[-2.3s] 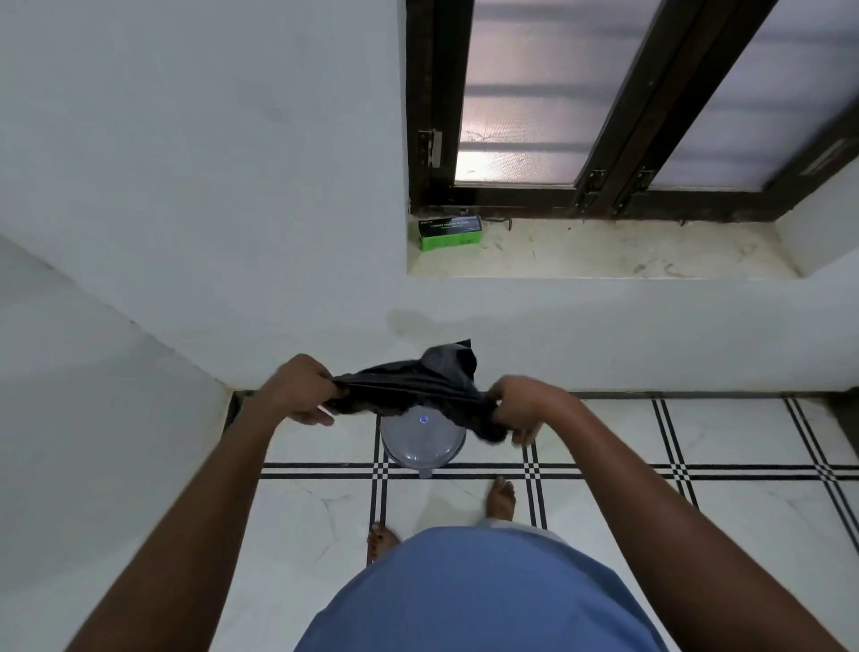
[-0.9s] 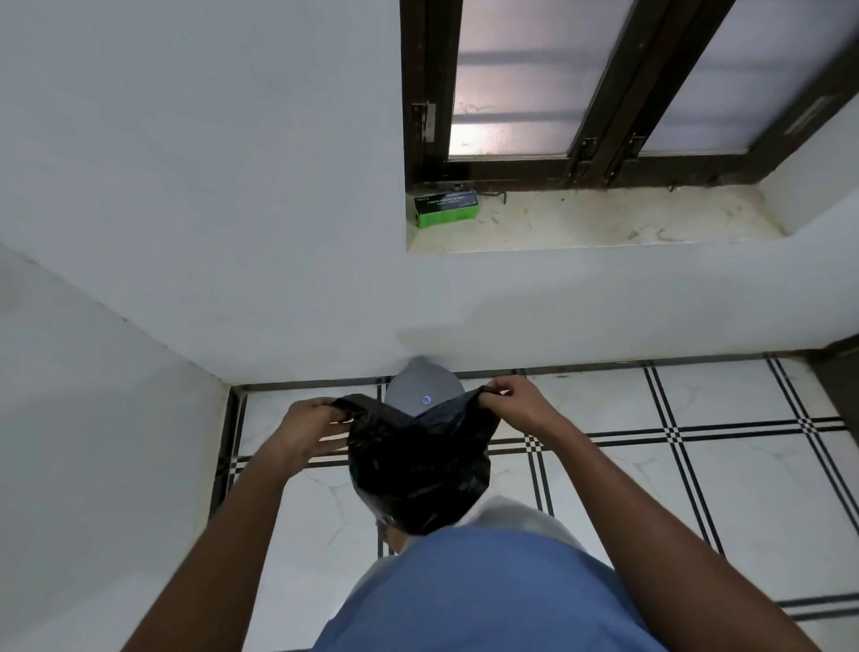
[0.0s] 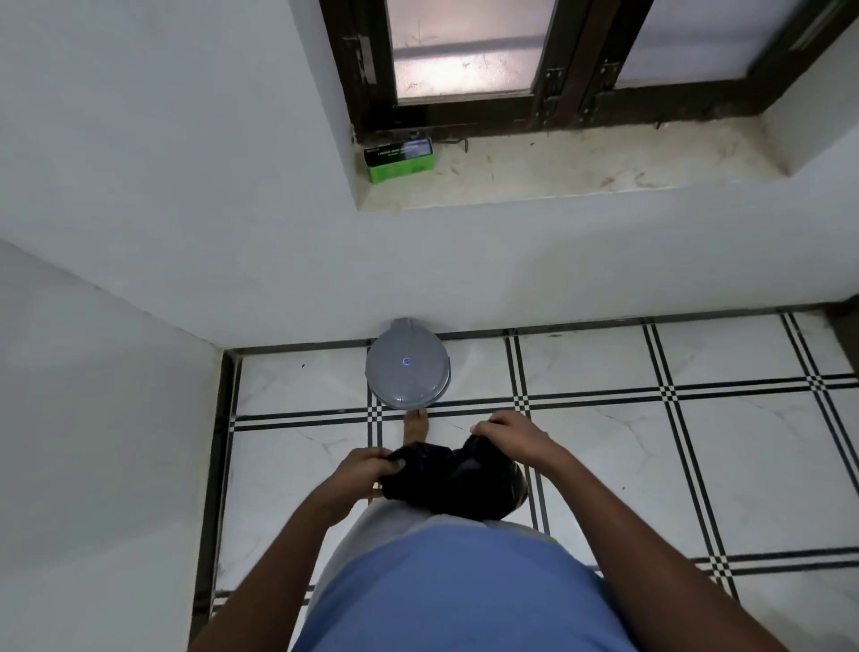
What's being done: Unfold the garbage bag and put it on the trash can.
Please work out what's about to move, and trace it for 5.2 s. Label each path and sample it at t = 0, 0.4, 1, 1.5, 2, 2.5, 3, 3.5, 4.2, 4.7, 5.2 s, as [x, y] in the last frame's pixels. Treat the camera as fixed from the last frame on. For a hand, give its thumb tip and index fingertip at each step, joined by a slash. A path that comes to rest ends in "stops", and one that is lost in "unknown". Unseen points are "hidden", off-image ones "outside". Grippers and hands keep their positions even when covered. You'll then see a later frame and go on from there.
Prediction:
black garbage bag: [454, 476] [436, 421] [397, 384] [388, 370] [394, 360] [399, 359] [409, 383] [413, 394] [406, 364] stops
left hand: [402, 467]/[401, 471] [376, 404]/[388, 404] [352, 376]/[365, 380] [354, 367]/[358, 366] [362, 357]/[366, 351] [366, 358]/[370, 355] [364, 388]/[370, 387] [370, 389]/[373, 398] [368, 346]/[366, 346] [368, 343]/[374, 336] [378, 335]/[381, 339]
right hand: [469, 425]/[481, 443] [489, 365]/[489, 390] [450, 351]/[447, 366] [433, 345]/[427, 358] [433, 338]/[427, 342] [433, 343]/[427, 347] [458, 371]/[454, 378] [459, 377]/[453, 383] [446, 333]/[444, 346] [438, 328]/[438, 336] [439, 328]/[435, 335]

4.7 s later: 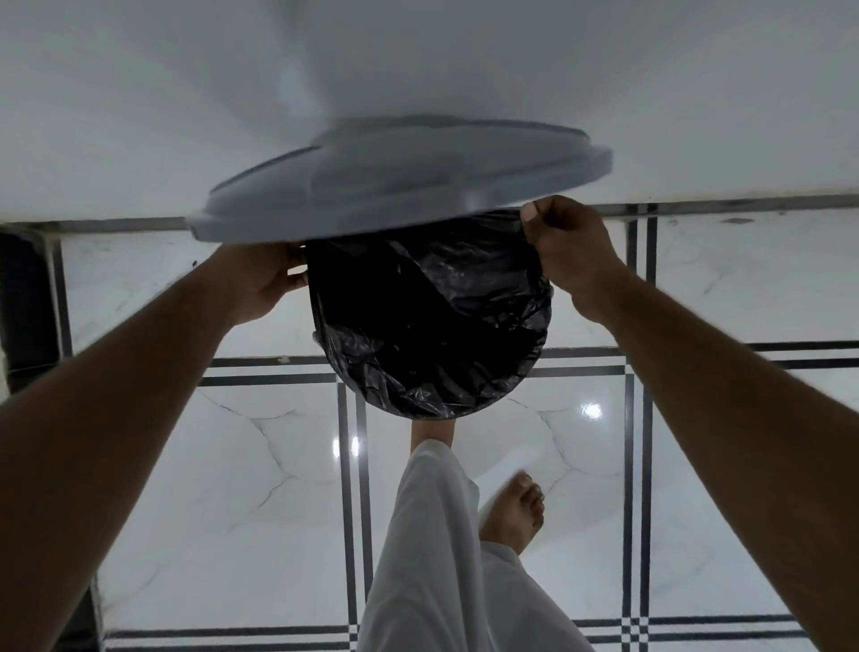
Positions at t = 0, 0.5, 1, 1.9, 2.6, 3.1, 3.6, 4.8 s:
left hand: [311, 243]/[330, 225] [343, 221]/[350, 232] [347, 227]/[348, 242] [344, 218]/[368, 235] [374, 204]/[383, 225] [309, 308]/[325, 311] [343, 383]/[351, 374] [392, 422]/[397, 412]
right hand: [522, 208]/[522, 232] [522, 205]/[507, 225] [517, 212]/[500, 235] [523, 214]/[504, 242] [502, 200]/[493, 235] [553, 281]/[530, 303] [528, 365]/[516, 367] [491, 410]/[487, 407]

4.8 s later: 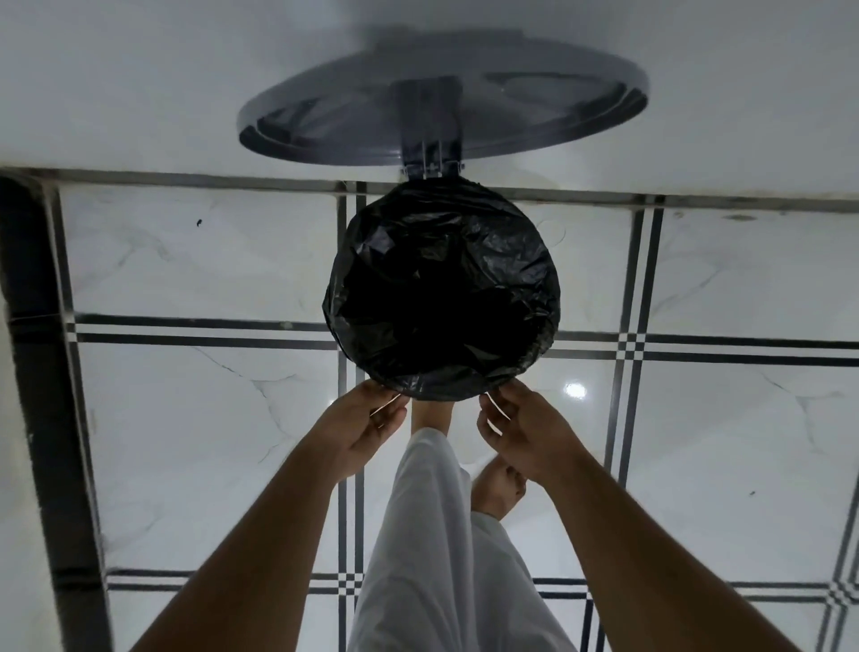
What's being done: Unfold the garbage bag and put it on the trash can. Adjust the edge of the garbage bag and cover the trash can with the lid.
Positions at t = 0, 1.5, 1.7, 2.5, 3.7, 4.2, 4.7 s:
black garbage bag: [442, 288] [439, 286] [446, 287] [437, 270] [453, 284] [459, 300] [433, 302]
right hand: [492, 386]/[488, 383] [550, 307]/[544, 303] [582, 286]/[577, 267] [457, 262]/[545, 205] [514, 241]/[543, 218] [521, 231]/[539, 212] [524, 227]/[536, 213]

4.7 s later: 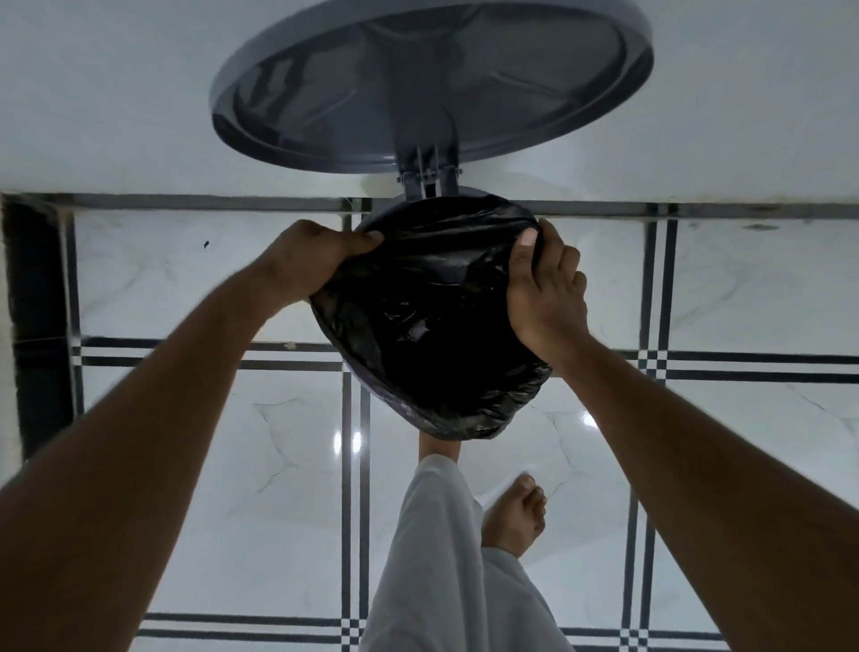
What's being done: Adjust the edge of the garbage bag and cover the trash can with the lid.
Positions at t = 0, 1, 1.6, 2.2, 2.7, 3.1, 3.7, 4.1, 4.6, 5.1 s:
black garbage bag: [436, 312] [430, 303] [450, 306] [454, 312] [450, 314] [435, 315] [440, 303] stops
left hand: [379, 236]/[364, 265] [330, 317]/[351, 321] [340, 371]/[348, 367] [350, 399]/[353, 394] [311, 333]/[315, 328] [284, 300]/[277, 301] [316, 238]/[339, 242] [333, 218]/[354, 240] [364, 209]/[359, 222] [363, 221]/[368, 231]
right hand: [531, 230]/[544, 219] [521, 231]/[555, 215] [521, 391]/[514, 401] [520, 398]/[518, 409] [558, 362]/[549, 343] [573, 271]/[563, 279] [533, 219]/[539, 261] [531, 220]/[530, 237] [541, 185]/[541, 226] [515, 195]/[506, 224]

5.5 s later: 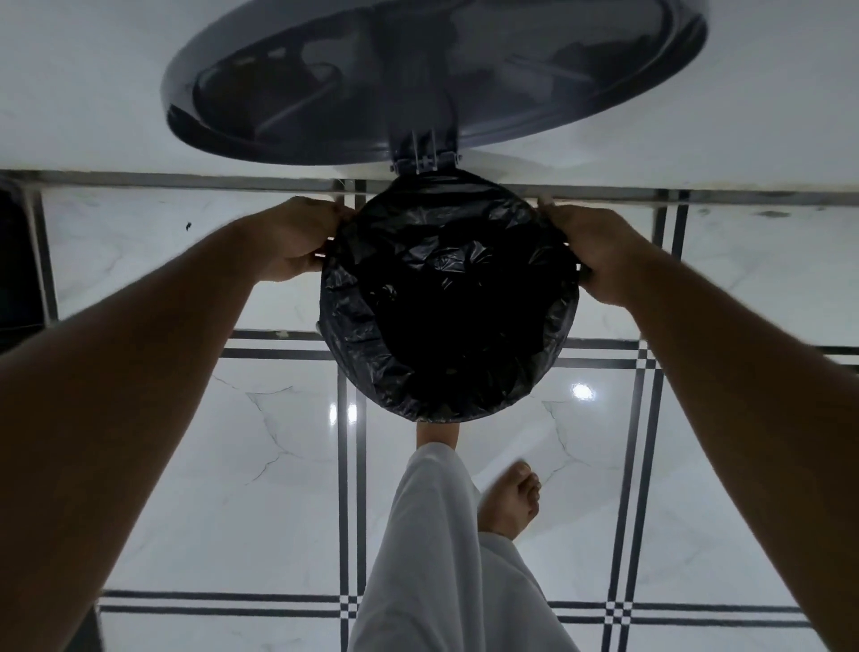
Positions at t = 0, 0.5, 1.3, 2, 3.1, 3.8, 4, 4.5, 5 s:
gray trash can lid: [434, 65] [434, 65] [434, 65] [434, 65] [434, 65] [434, 65] [434, 65] [434, 65] [453, 80]
left hand: [344, 236]/[365, 243] [324, 286]/[341, 306] [327, 317]/[348, 314] [315, 336]/[333, 350] [292, 279]/[329, 304] [335, 186]/[367, 227] [350, 172]/[373, 216] [317, 247]/[329, 241] [223, 136]/[245, 43]
right hand: [532, 195]/[524, 221] [574, 319]/[554, 331] [556, 333]/[551, 333] [570, 349]/[544, 345] [584, 282]/[571, 275] [548, 207]/[529, 217] [539, 185]/[519, 221] [560, 238]/[554, 230] [638, 34]/outside

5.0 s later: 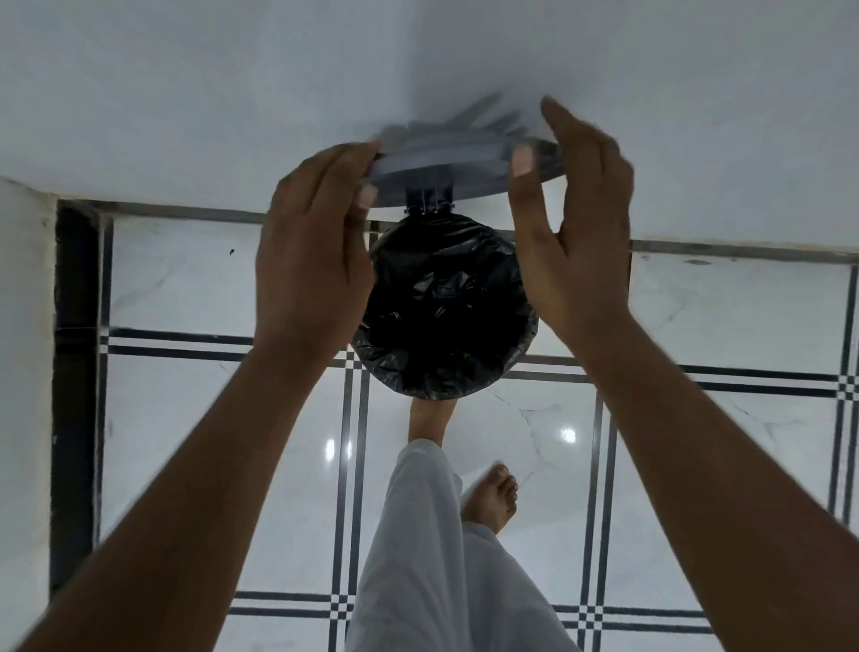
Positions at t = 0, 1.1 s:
gray trash can lid: [454, 164] [427, 302]
left hand: [351, 188]/[360, 148] [415, 383]/[379, 333]
right hand: [532, 157]/[553, 116] [444, 371]/[495, 339]

